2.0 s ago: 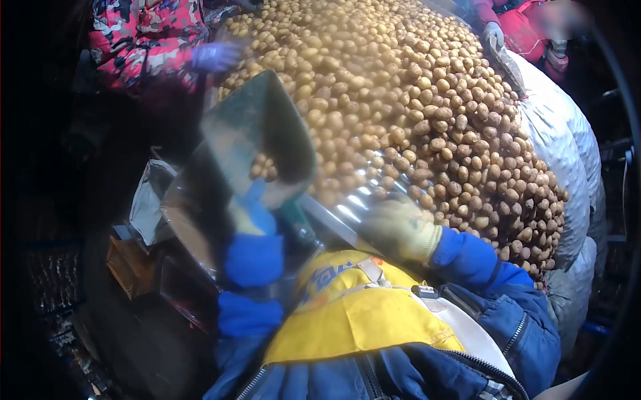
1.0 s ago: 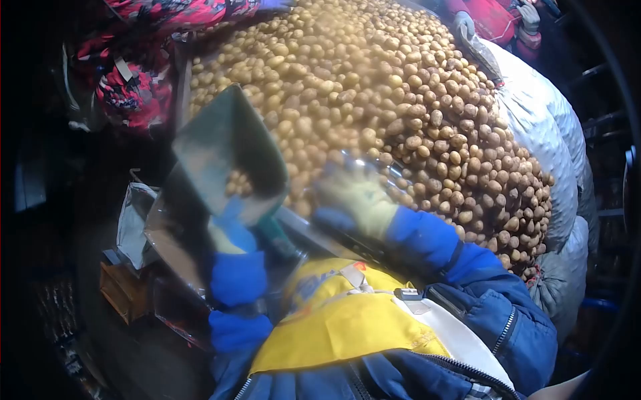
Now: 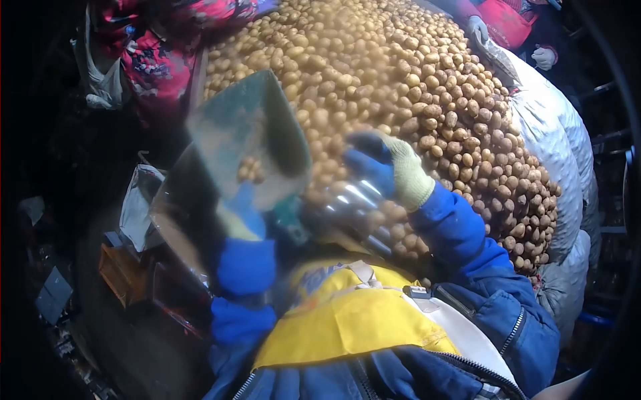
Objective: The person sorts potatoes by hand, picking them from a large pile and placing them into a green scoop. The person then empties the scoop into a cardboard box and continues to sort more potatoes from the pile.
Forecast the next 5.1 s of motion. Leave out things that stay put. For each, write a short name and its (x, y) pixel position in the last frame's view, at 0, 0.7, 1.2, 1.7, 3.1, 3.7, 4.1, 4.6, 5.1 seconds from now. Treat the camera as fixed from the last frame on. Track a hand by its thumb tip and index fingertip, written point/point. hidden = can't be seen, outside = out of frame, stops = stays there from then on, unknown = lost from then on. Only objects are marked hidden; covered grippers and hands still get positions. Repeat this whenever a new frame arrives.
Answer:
green plastic scoop: (250, 143) (249, 144) (249, 143) (256, 166) (247, 143) (248, 144) (255, 142) (252, 144) (249, 143)
left hand: (252, 182)/(246, 165) (251, 182)/(247, 165) (251, 180)/(242, 169) (249, 183)/(242, 167) (241, 180)/(235, 165) (248, 183)/(239, 170) (248, 183)/(244, 182) (250, 183)/(242, 183) (250, 183)/(240, 178)
right hand: (355, 163)/(355, 153) (354, 194)/(352, 184) (349, 160)/(356, 130) (380, 167)/(378, 148) (384, 148)/(377, 146) (364, 153)/(366, 123) (350, 170)/(366, 131) (351, 179)/(368, 136) (347, 175)/(368, 133)

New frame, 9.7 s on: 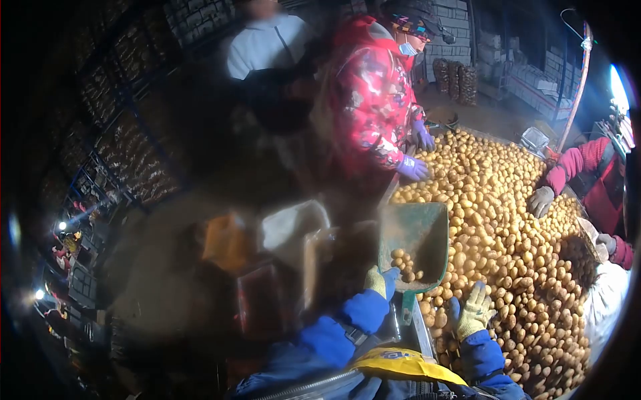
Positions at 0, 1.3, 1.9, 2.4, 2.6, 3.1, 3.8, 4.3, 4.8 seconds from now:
left hand: (394, 268)/(381, 267) (398, 268)/(386, 268) (396, 268)/(384, 268) (397, 267)/(388, 268) (396, 267)/(389, 269) (393, 271)/(388, 267) (399, 268)/(399, 256) stops
right hand: (453, 305)/(481, 283) (452, 304)/(480, 282) (454, 305)/(482, 283) (453, 304)/(481, 283) (453, 304)/(480, 282) (453, 304)/(480, 284) (473, 320)/(483, 307) (438, 312)/(450, 292) (486, 308)/(495, 295)

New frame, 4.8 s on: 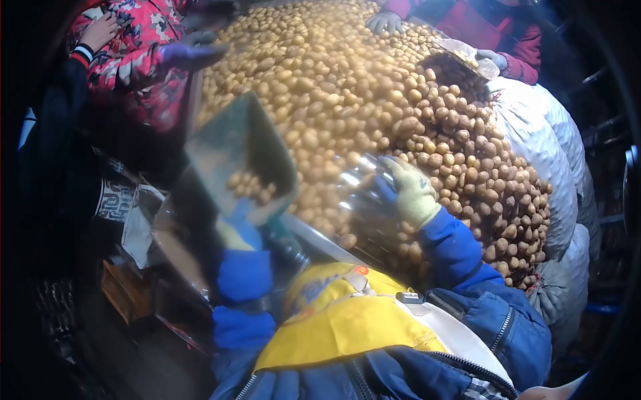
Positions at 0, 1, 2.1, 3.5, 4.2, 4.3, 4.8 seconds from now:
right hand: (378, 179)/(380, 158) (344, 186)/(348, 157) (346, 158)/(344, 151) (356, 174)/(363, 171) (341, 155)/(335, 143) (313, 163)/(305, 140) (403, 194)/(409, 161)

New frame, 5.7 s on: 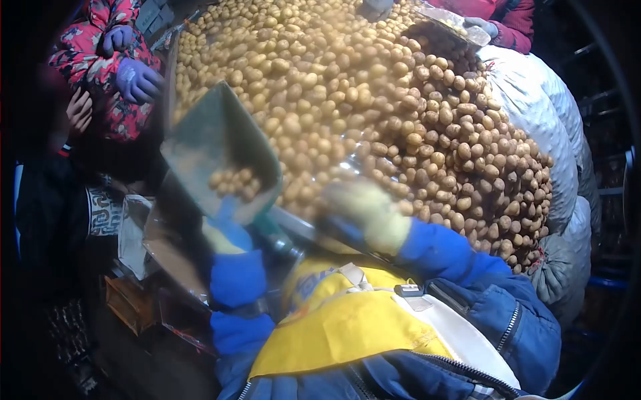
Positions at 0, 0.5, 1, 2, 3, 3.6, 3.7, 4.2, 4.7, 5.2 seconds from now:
left hand: (231, 195)/(221, 183) (229, 200)/(217, 188) (230, 199)/(219, 187) (231, 194)/(228, 195) (235, 195)/(227, 196) (227, 194)/(230, 192) (228, 193)/(228, 193) (229, 195)/(222, 204) (230, 197)/(220, 190) (230, 195)/(223, 178)
right hand: (337, 216)/(329, 193) (377, 167)/(375, 141) (371, 156)/(367, 141) (376, 153)/(372, 143) (377, 156)/(365, 133) (377, 163)/(368, 146) (375, 160)/(372, 155) (375, 153)/(368, 141) (361, 125)/(355, 127) (358, 104)/(329, 111)

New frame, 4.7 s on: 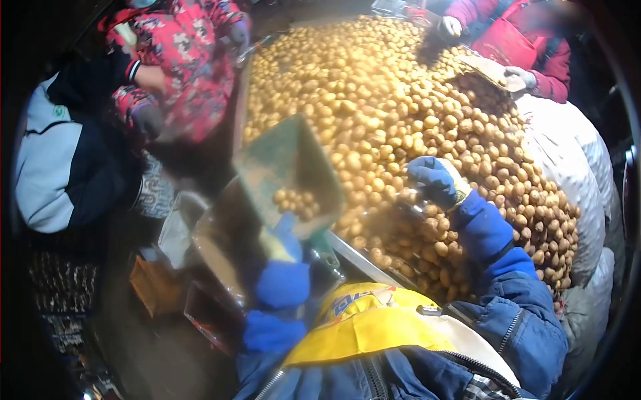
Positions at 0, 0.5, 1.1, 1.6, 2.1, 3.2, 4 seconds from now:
right hand: (413, 170)/(407, 171) (411, 152)/(387, 154) (365, 192)/(364, 170) (398, 196)/(404, 178) (400, 167)/(408, 166) (379, 199)/(367, 175) (340, 135)/(340, 127)

